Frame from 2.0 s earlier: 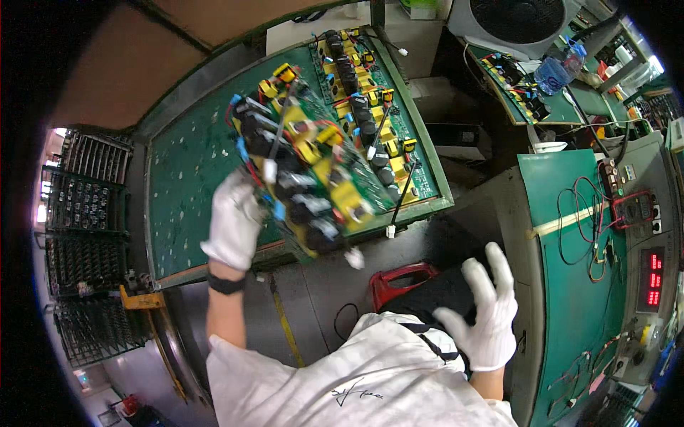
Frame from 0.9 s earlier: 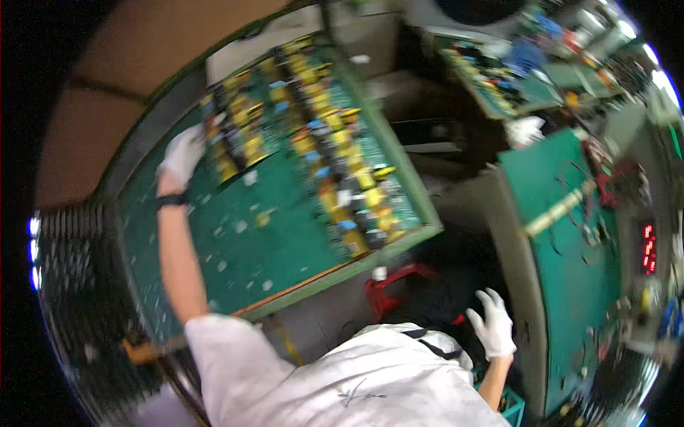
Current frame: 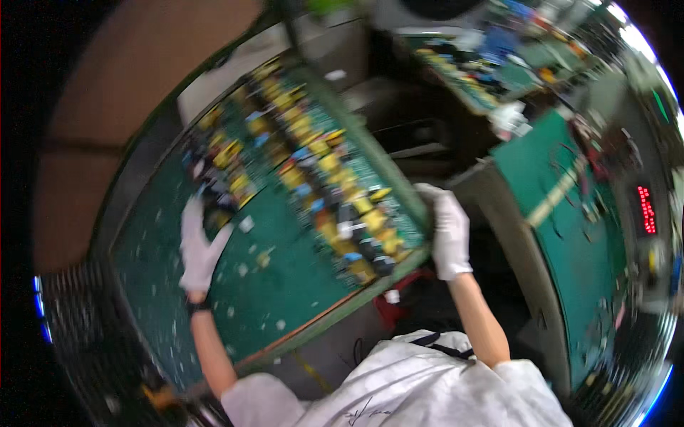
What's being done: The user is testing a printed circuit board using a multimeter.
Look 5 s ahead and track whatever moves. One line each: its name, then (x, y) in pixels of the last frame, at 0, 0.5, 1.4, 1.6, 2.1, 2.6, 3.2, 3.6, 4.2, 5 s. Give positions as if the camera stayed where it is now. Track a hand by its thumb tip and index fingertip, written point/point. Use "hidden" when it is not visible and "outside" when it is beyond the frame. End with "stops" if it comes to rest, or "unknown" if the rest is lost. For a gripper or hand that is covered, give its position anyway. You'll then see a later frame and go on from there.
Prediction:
green and yellow circuit board: (219, 162) (217, 178) (215, 172) stops
right hand: (433, 195)/(413, 189) (445, 200)/(425, 201) (440, 202)/(423, 201) (440, 202)/(423, 201) (441, 201)/(425, 199) (440, 203)/(425, 203) (441, 201)/(427, 198) (438, 202)/(425, 198) stops

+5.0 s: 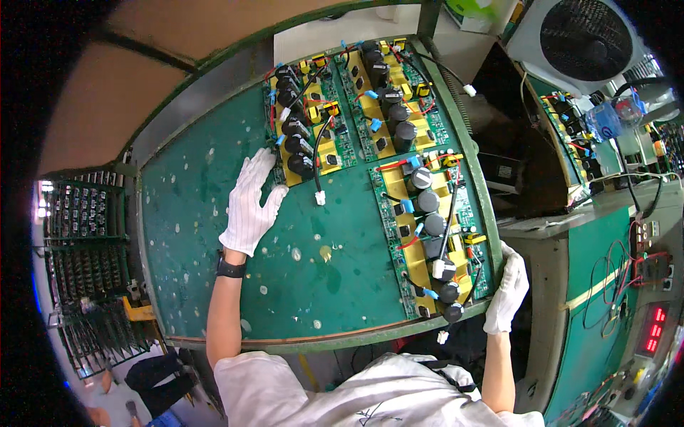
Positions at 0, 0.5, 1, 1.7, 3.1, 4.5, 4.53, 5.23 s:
green and yellow circuit board: (308, 120) (318, 156) stops
green and yellow circuit board: hidden hidden outside outside outside (546, 381) (544, 381) (521, 391)
left hand: (282, 188)/(272, 157) (274, 199)/(268, 170) (485, 406)/(498, 375) (548, 403)/(536, 416) (529, 404)/(517, 415) (568, 391)/(561, 403) (566, 391)/(559, 404) (549, 407)/(539, 409)
right hand: (514, 256)/(499, 246) (520, 272)/(521, 253) (479, 422)/(493, 406) outside outside (567, 426)/(584, 421) outside/(581, 420) (539, 426)/(549, 423)

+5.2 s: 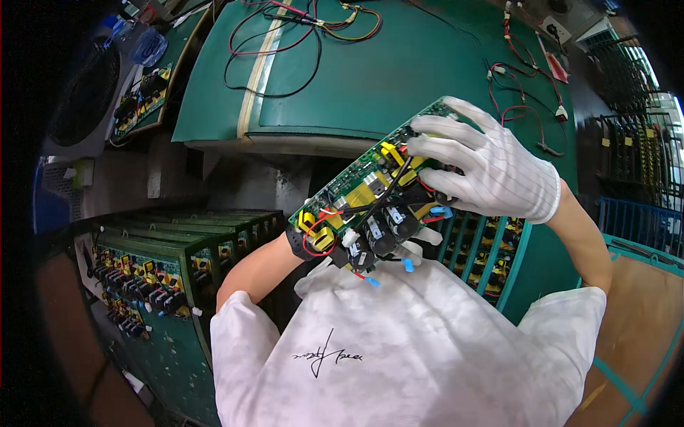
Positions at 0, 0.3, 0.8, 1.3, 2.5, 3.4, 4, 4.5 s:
green and yellow circuit board: (379, 192) (390, 175) (426, 98) (418, 87) stops
left hand: (404, 165)/(436, 168) (362, 156)/(394, 154) (259, 72)/(297, 67) (274, 91)/(297, 87) (344, 214)/(386, 181) (473, 264)/(481, 278) (363, 186)/(352, 183) (338, 161)/(322, 170)
right hand: (450, 188)/(434, 176) (473, 189)/(458, 169) (483, 115)/(478, 91) (458, 96)/(456, 78) (405, 262)/(381, 234) unknown

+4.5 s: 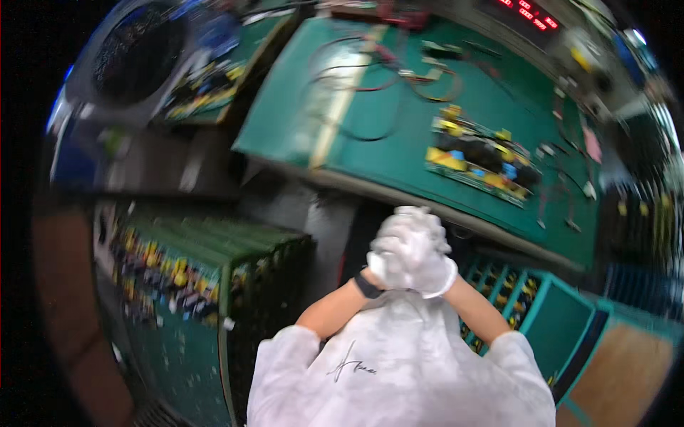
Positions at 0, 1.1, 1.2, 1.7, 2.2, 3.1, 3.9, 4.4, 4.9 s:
multicolored wire harness with white plug: (436, 83) (428, 76) (429, 77) (435, 82) (423, 78) (411, 80) stops
left hand: (401, 214)/(386, 219) (466, 80)/(444, 73) (456, 78)/(445, 74) (425, 76)/(420, 69) (415, 95)/(416, 87) (411, 107)/(407, 106) stops
right hand: (454, 267)/(451, 263) (547, 208)/(542, 200) (547, 208)/(543, 200) (546, 210)/(540, 202) (551, 211)/(544, 202) (443, 118)/(445, 107) (443, 118)/(442, 111) (442, 118)/(442, 111) (467, 86)/(461, 74)

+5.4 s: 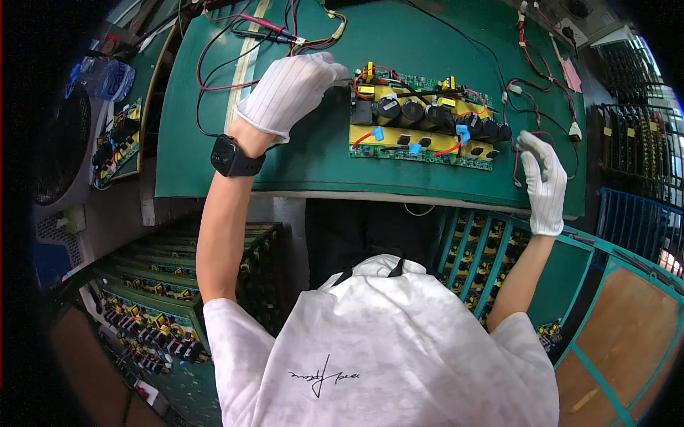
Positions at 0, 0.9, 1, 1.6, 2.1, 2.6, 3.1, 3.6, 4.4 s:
multicolored wire harness with white plug: (316, 45) (332, 36) (331, 38) (311, 46) stops
red and black cable with white connector: (514, 89) (514, 89) (514, 89) (514, 89) (513, 87) (548, 91) (507, 79) (419, 62) (475, 84)
left hand: (319, 80)/(339, 68) (320, 81)/(348, 65) (319, 81)/(345, 65) (316, 89)/(319, 49) (317, 128)/(324, 117) (386, 66)/(397, 55) (389, 77)/(405, 78) (384, 72)/(406, 76) (396, 79)/(396, 69)
right hand: (523, 153)/(523, 136) (522, 172)/(521, 163) (522, 172)/(520, 162) (531, 180)/(532, 171) (521, 88)/(523, 81) (549, 100)/(553, 88) (508, 91)/(507, 75) (427, 70)/(422, 59) (495, 82)/(468, 77)

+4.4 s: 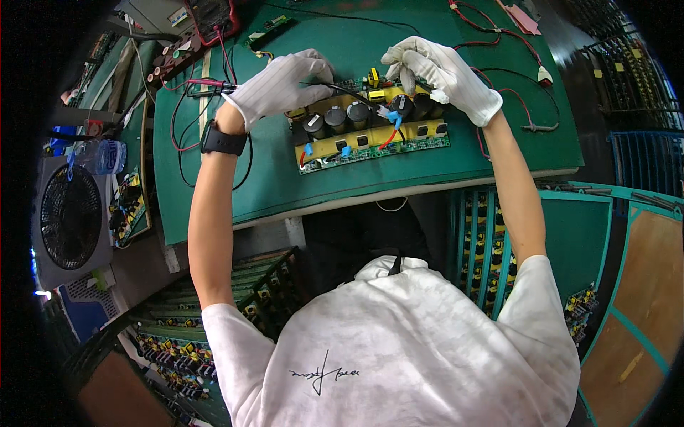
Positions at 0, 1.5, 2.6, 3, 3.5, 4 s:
red and black cable with white connector: (393, 66) (393, 74) (405, 65) stops
left hand: (326, 91)/(325, 81) (365, 78)/(362, 83) (385, 71)/(372, 66) (307, 95)/(315, 75) (455, 189)/(468, 171) (486, 169)/(481, 160)
right hand: (405, 56)/(387, 62) (403, 84)/(395, 62) (414, 83)/(404, 45) (547, 94)/(548, 83) (536, 75)/(535, 67) (536, 111)/(550, 130)

